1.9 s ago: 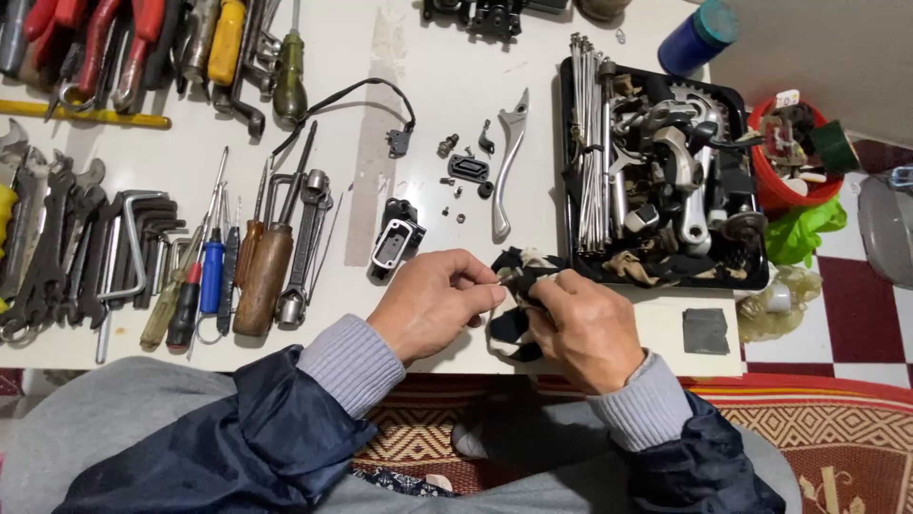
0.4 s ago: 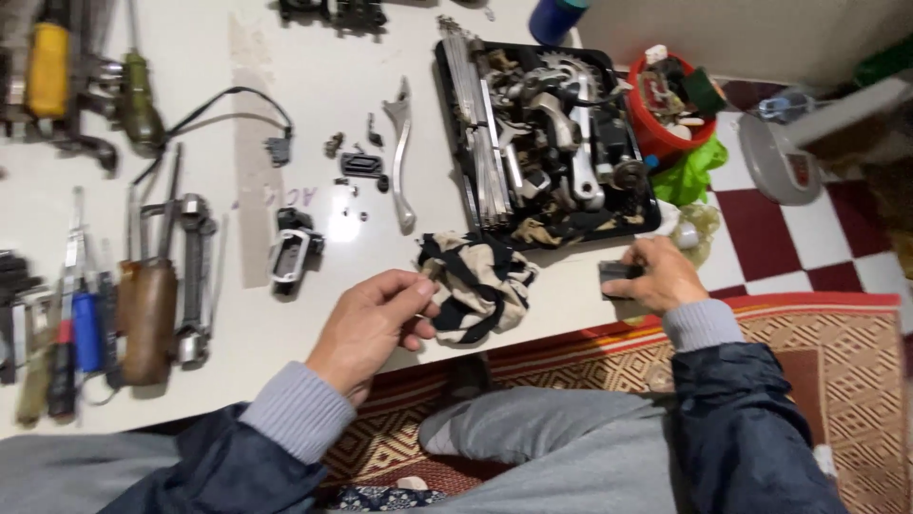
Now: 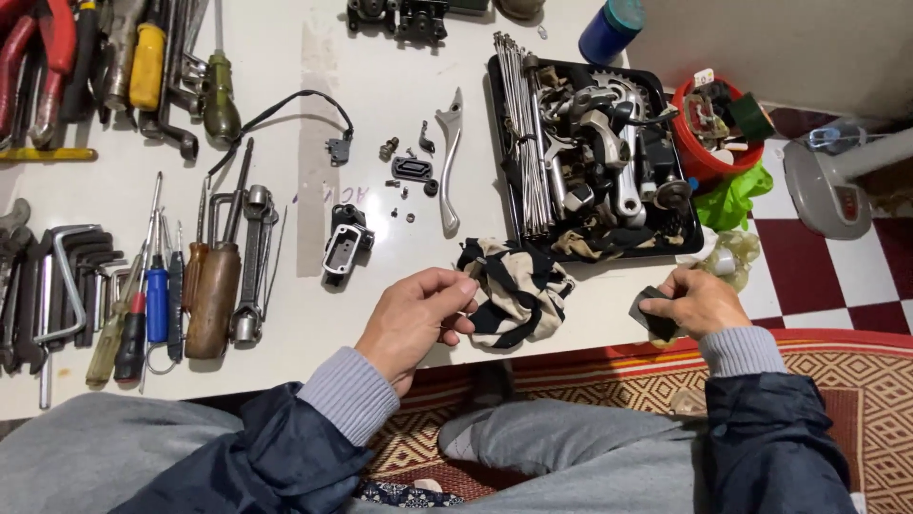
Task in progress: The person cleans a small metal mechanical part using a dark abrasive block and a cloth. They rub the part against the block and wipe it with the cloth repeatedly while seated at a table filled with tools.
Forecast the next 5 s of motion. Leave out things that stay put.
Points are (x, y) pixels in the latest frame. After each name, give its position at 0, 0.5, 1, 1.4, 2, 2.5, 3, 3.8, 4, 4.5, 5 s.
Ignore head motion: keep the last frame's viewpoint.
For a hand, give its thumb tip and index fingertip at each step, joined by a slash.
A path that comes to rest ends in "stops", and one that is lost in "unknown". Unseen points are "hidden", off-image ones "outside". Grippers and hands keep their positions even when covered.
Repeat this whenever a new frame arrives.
small metal pin: (451, 284) (466, 282) (482, 279) (491, 278) (492, 279) (494, 278) (496, 280) (500, 279) stops
dark gray abrasive pad: (653, 313) (615, 306) (513, 304) (511, 305) (516, 306) (520, 309) (522, 312) (528, 307) stops
left hand: (470, 285)/(473, 287) (490, 288)/(489, 288) (480, 287)/(481, 283) (480, 293)/(486, 288) (478, 294)/(490, 296) (477, 294)/(494, 301) (478, 294)/(495, 306) (483, 294)/(497, 303) (483, 296)/(497, 302) (488, 300)/(497, 301) (492, 307)/(496, 302)
right hand: (644, 308)/(661, 305) (608, 294)/(620, 271) (507, 279)/(512, 264) (503, 275)/(514, 273) (504, 278)/(512, 271) (508, 280)/(514, 276) (509, 282)/(515, 279) (517, 277)/(524, 272) stops

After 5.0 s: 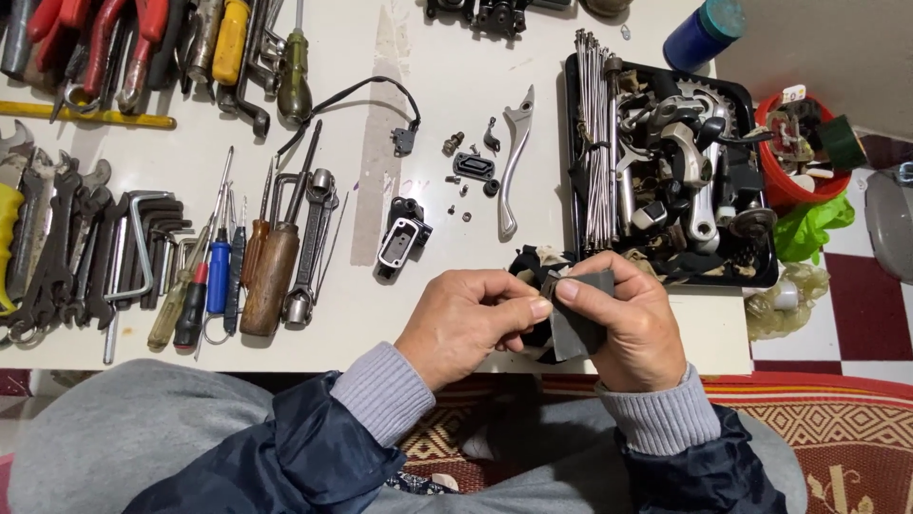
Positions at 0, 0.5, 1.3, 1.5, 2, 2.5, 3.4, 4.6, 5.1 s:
small metal pin: (548, 288) (545, 291) (545, 299) (545, 297) (540, 292) (540, 297) (534, 289) (523, 284) (520, 291)
dark gray abrasive pad: (579, 317) (576, 322) (576, 326) (575, 327) (568, 324) (570, 326) (583, 313) (547, 315) (544, 323)
left hand: (535, 310)/(538, 305) (533, 317)/(530, 308) (529, 326)/(531, 320) (526, 318)/(532, 318) (522, 311)/(527, 313) (522, 316)/(532, 319) (522, 311)/(525, 313) (520, 306)/(517, 318) (517, 305)/(511, 315)
right hand: (563, 287)/(572, 283) (558, 297)/(570, 291) (547, 303)/(557, 275) (547, 304)/(556, 276) (552, 292)/(562, 287) (558, 299)/(560, 284) (569, 300)/(585, 284) (534, 290)/(527, 287) (531, 295)/(520, 297)

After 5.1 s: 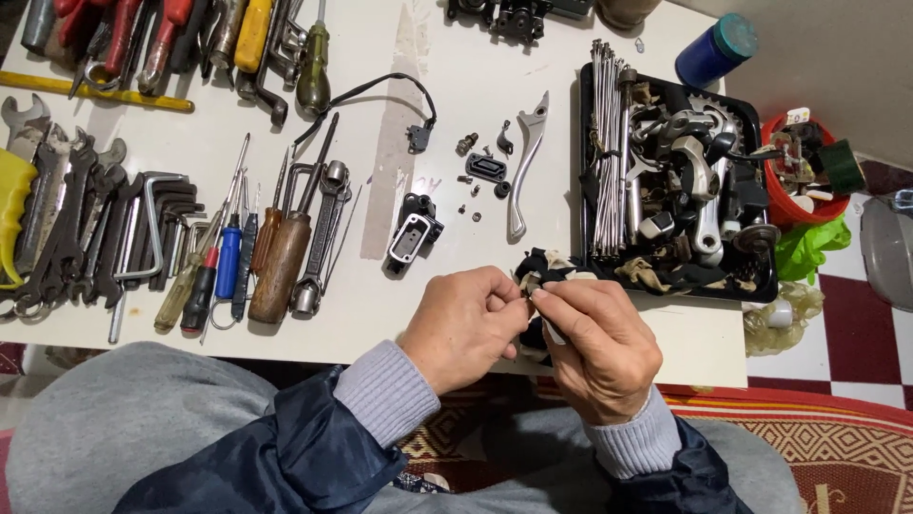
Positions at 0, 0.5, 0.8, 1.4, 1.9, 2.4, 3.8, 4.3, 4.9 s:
left hand: (525, 307)/(517, 316) (525, 307)/(518, 314) (522, 307)/(514, 315) (517, 305)/(511, 315) (521, 309)/(514, 317) (527, 312)/(519, 317) (531, 320)/(526, 327) (532, 321)/(528, 327) (534, 330)/(532, 335)

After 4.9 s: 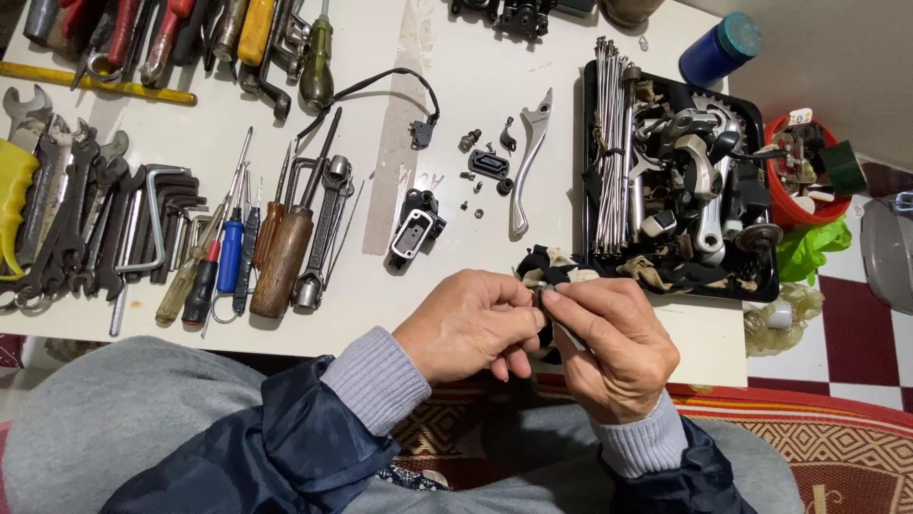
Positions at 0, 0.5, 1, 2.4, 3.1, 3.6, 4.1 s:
small metal pin: (538, 297) (539, 296) (541, 296) (676, 298) (692, 296) (695, 292) (696, 299)
dark gray abrasive pad: (569, 330) (554, 307) (536, 294) stops
dirty black and tan rag: (675, 274) (675, 274) (673, 282) (703, 286) (714, 279) (711, 276) (720, 284)
left hand: (538, 326)/(535, 332) (537, 312)/(523, 316) (542, 321)/(524, 328) (685, 308)/(662, 314) (687, 308)/(678, 312) (691, 305)/(681, 309) (689, 312)/(683, 318)
right hand: (554, 301)/(541, 302) (550, 281)/(564, 251) (653, 282)/(666, 270) (676, 304)/(672, 290) (708, 296)/(702, 289) (714, 295)/(706, 288) (713, 307)/(709, 292)

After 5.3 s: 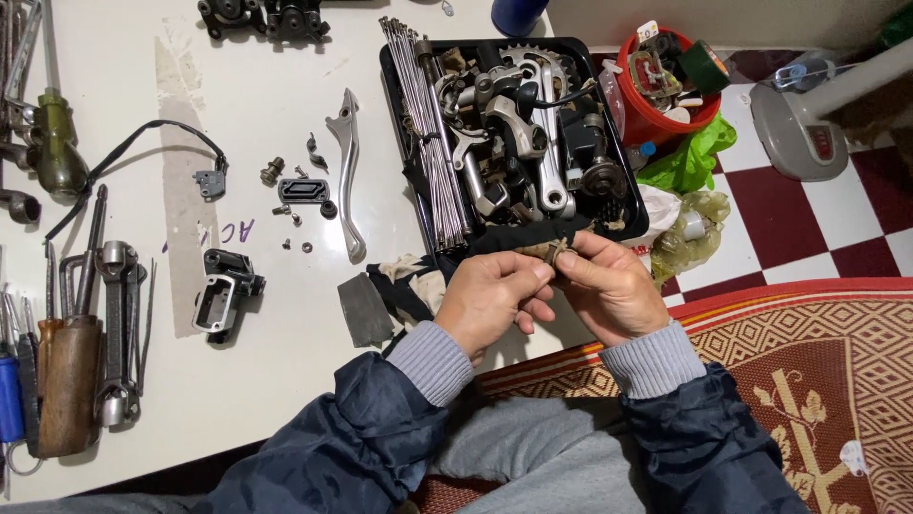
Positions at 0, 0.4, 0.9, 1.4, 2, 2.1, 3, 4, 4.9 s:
small metal pin: (552, 256) (552, 257) (556, 260) (548, 259) (541, 264) (541, 269) (332, 255) (340, 303) (339, 311)
dark gray abrasive pad: (364, 308) (364, 308) (364, 308) (364, 308) (364, 308) (364, 308) (364, 308) (342, 305) (358, 331)
black and cream striped cloth: (409, 290) (409, 290) (409, 290) (409, 290) (409, 290) (409, 290) (409, 290) (451, 309) (363, 298)
dirty black and tan rag: (536, 240) (536, 241) (535, 241) (542, 236) (533, 235) (522, 239) (445, 280) stops
left hand: (541, 271)/(546, 275) (541, 271)/(550, 277) (545, 272)/(558, 283) (540, 272)/(549, 279) (535, 282)/(534, 282) (537, 281)/(535, 279) (334, 283)/(346, 277) (340, 323)/(345, 325) (335, 336)/(339, 331)
right hand: (564, 256)/(550, 241) (565, 259)/(551, 246) (569, 258)/(559, 247) (587, 253)/(579, 234) (574, 260)/(571, 232) (559, 270)/(554, 234) (412, 347)/(417, 308) (354, 317)/(370, 265) (380, 324)/(358, 304)

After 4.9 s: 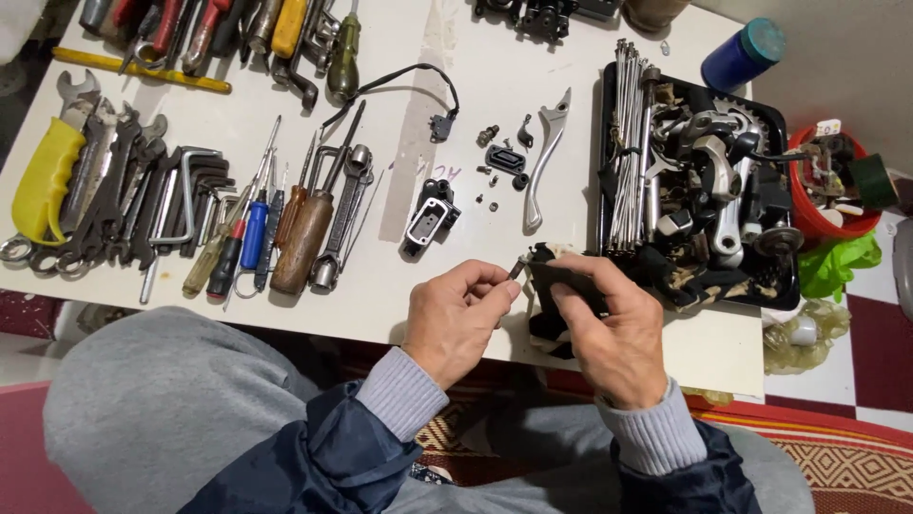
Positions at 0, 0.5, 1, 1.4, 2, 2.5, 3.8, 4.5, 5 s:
small metal pin: (516, 270) (525, 277) (533, 285) (540, 289) (543, 293) (544, 298) (546, 307) (547, 298) (533, 281)
dark gray abrasive pad: (565, 290) (551, 317) (562, 324) (564, 323) (570, 328) (571, 330) (575, 337) (582, 326) (564, 322)
left hand: (507, 289)/(506, 287) (515, 293)/(513, 288) (525, 299)/(524, 295) (529, 303)/(527, 300) (531, 308)/(536, 308) (530, 310)/(539, 310) (535, 327)/(544, 326) (534, 303)/(537, 306) (529, 298)/(526, 298)
right hand: (561, 294)/(552, 269) (531, 292)/(541, 272) (545, 301)/(553, 271) (546, 299)/(552, 276) (549, 300)/(550, 284) (551, 303)/(554, 286) (555, 310)/(556, 291) (564, 300)/(576, 277) (539, 306)/(566, 280)

